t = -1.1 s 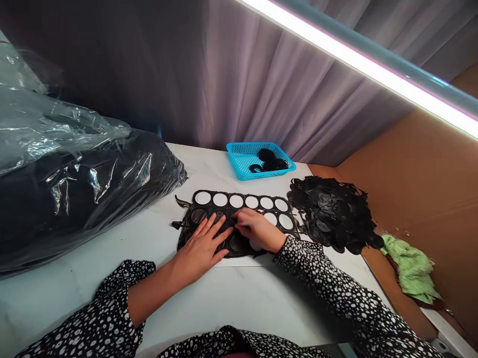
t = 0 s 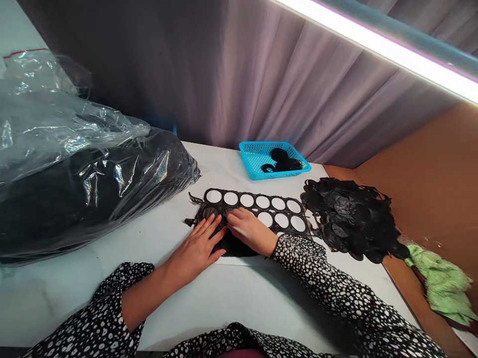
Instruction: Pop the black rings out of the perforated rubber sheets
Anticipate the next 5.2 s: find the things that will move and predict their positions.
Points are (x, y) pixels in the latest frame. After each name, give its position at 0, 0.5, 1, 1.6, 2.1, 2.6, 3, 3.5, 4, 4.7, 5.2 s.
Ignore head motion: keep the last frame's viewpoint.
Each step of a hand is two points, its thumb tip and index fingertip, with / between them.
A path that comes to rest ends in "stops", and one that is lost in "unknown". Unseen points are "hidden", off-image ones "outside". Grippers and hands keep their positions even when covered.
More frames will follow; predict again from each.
slim craft knife: hidden (229, 202) (222, 205) (220, 219) (225, 233) (222, 233) (258, 205) (248, 235) (245, 252) (275, 215) (268, 234)
left hand: (225, 249)/(228, 228) (217, 245)/(215, 225) (209, 250)/(211, 233) (207, 251)/(212, 234) (200, 267)/(205, 251) (197, 274)/(205, 257) (196, 272)/(205, 254) (222, 277)/(227, 255) (221, 276)/(227, 255) (237, 242)/(239, 214) (232, 263)/(243, 248)
right hand: (228, 226)/(228, 231) (218, 206)/(217, 211) (209, 219)/(212, 221) (218, 210)/(215, 214) (211, 236)/(207, 239) (206, 249)/(206, 248) (246, 203)/(241, 206) (230, 245)/(232, 247) (237, 236)/(233, 239) (261, 215)/(257, 218) (248, 240)/(245, 241)

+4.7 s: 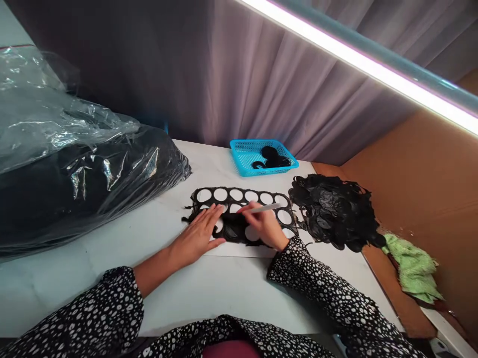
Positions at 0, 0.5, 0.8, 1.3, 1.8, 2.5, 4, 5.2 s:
perforated black rubber sheet: (241, 216) (243, 215) (242, 215) (239, 214) (243, 210) (235, 212) (238, 213) (250, 206)
slim craft knife: (261, 209) (254, 227) (251, 227) (314, 202) (363, 210) (297, 220) (317, 246) (332, 204)
left hand: (225, 235)/(228, 209) (220, 255)/(231, 240) (219, 255)/(230, 241) (216, 253)/(230, 239) (243, 229)/(241, 227) (273, 238)/(284, 227) (275, 252)/(288, 244) (294, 210)/(299, 203)
right hand: (248, 209)/(245, 212) (236, 233)/(233, 234) (236, 233)/(235, 233) (293, 196)/(287, 198) (333, 204)/(331, 206) (286, 218)/(287, 222) (296, 240)/(294, 242) (315, 201)/(316, 208)

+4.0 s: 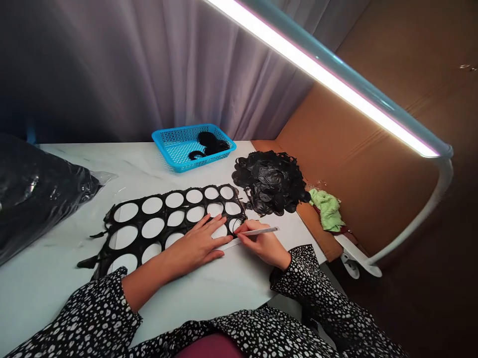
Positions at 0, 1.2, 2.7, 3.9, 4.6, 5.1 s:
slim craft knife: (258, 232) (260, 190) (236, 208) hidden (232, 214) (251, 183)
bunch of thin black rings: hidden (226, 201) hidden (234, 168) (210, 216) (237, 182)
left hand: (223, 252)/(235, 239) (224, 208)/(231, 197) (218, 233)/(225, 216) (212, 231)/(215, 216) (207, 248)/(212, 227) (206, 248)/(211, 229)
right hand: (239, 234)/(238, 236) (244, 192)/(249, 196) (228, 195)/(227, 199) (235, 174)/(234, 178) (216, 221)/(217, 225) (247, 183)/(244, 187)

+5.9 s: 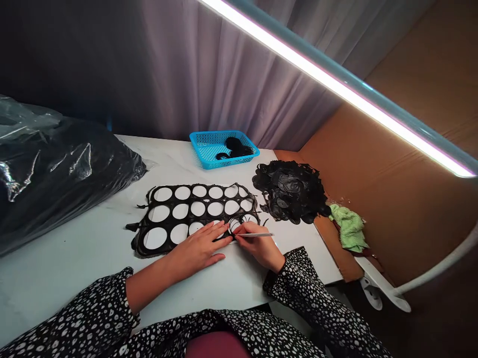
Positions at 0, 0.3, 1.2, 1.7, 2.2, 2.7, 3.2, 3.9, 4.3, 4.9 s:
slim craft knife: (254, 235) (263, 227) (236, 236) (266, 193) (234, 211) (235, 215) (257, 178) (231, 196) (253, 166) (212, 192)
bunch of thin black rings: (235, 227) (248, 204) (216, 232) (248, 194) (216, 209) (216, 210) (242, 175) (216, 194) (241, 165) (196, 194)
left hand: (224, 256)/(234, 240) (222, 254)/(232, 239) (202, 263)/(213, 244) (203, 263)/(213, 246) (211, 241)/(214, 223) (211, 240)/(214, 222) (213, 234)/(214, 221) (215, 220)/(215, 204) (212, 220)/(214, 205) (195, 220)/(196, 207)
right hand: (237, 236)/(239, 241) (254, 214)/(250, 215) (218, 240)/(218, 243) (252, 193)/(251, 198) (218, 217)/(219, 220) (217, 219)/(218, 222) (243, 178)/(244, 183) (216, 201)/(218, 204) (239, 170)/(239, 173) (197, 199)/(201, 202)

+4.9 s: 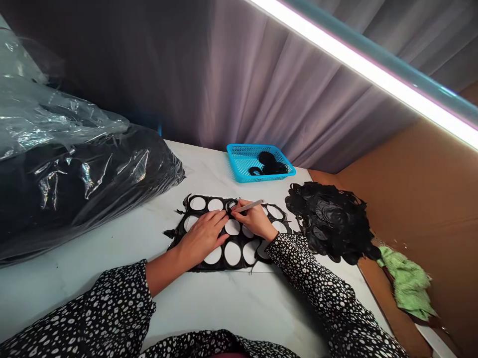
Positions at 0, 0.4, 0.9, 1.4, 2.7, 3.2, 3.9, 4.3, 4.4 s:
slim craft knife: (249, 206) (243, 228) (317, 183) (239, 199) (258, 186) (216, 200) (213, 208) (272, 168) (288, 167)
bunch of thin black rings: (232, 206) (233, 207) (286, 183) (218, 203) (245, 180) (195, 207) (193, 208) (259, 158) (262, 164)
left hand: (229, 233)/(230, 218) (229, 233)/(230, 219) (227, 235)/(230, 218) (211, 237)/(214, 222) (210, 237)/(212, 221) (203, 241)/(204, 225) (203, 241)/(203, 226) (200, 241)/(202, 227) (201, 233)/(202, 225)
right hand: (233, 211)/(237, 215) (233, 218)/(230, 218) (296, 182)/(300, 187) (220, 207)/(225, 210) (250, 182)/(250, 187) (198, 211)/(207, 212) (197, 215)/(203, 218) (257, 161)/(256, 166) (260, 167)/(267, 175)

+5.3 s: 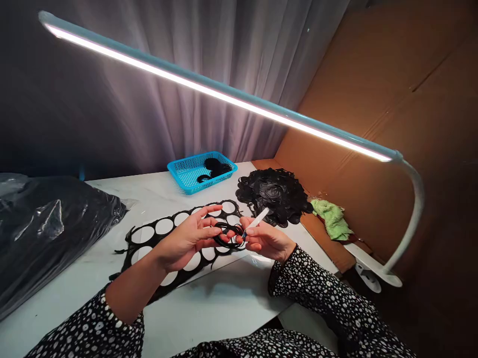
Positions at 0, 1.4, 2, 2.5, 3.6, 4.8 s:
perforated black rubber sheet: (183, 246) (183, 246) (188, 248) (200, 238) (190, 242) (194, 236)
slim craft knife: (256, 221) (258, 225) (237, 234) (261, 220) (213, 211) (217, 212)
left hand: (225, 228)/(224, 208) (228, 323)/(249, 316) (204, 255)/(202, 232) (231, 255)/(231, 230) (205, 264)/(205, 246) (206, 259)/(204, 243)
right hand: (246, 233)/(251, 231) (239, 235)/(246, 237) (225, 228)/(226, 228) (248, 216)/(249, 219) (204, 231)/(207, 230) (206, 231)/(209, 229)

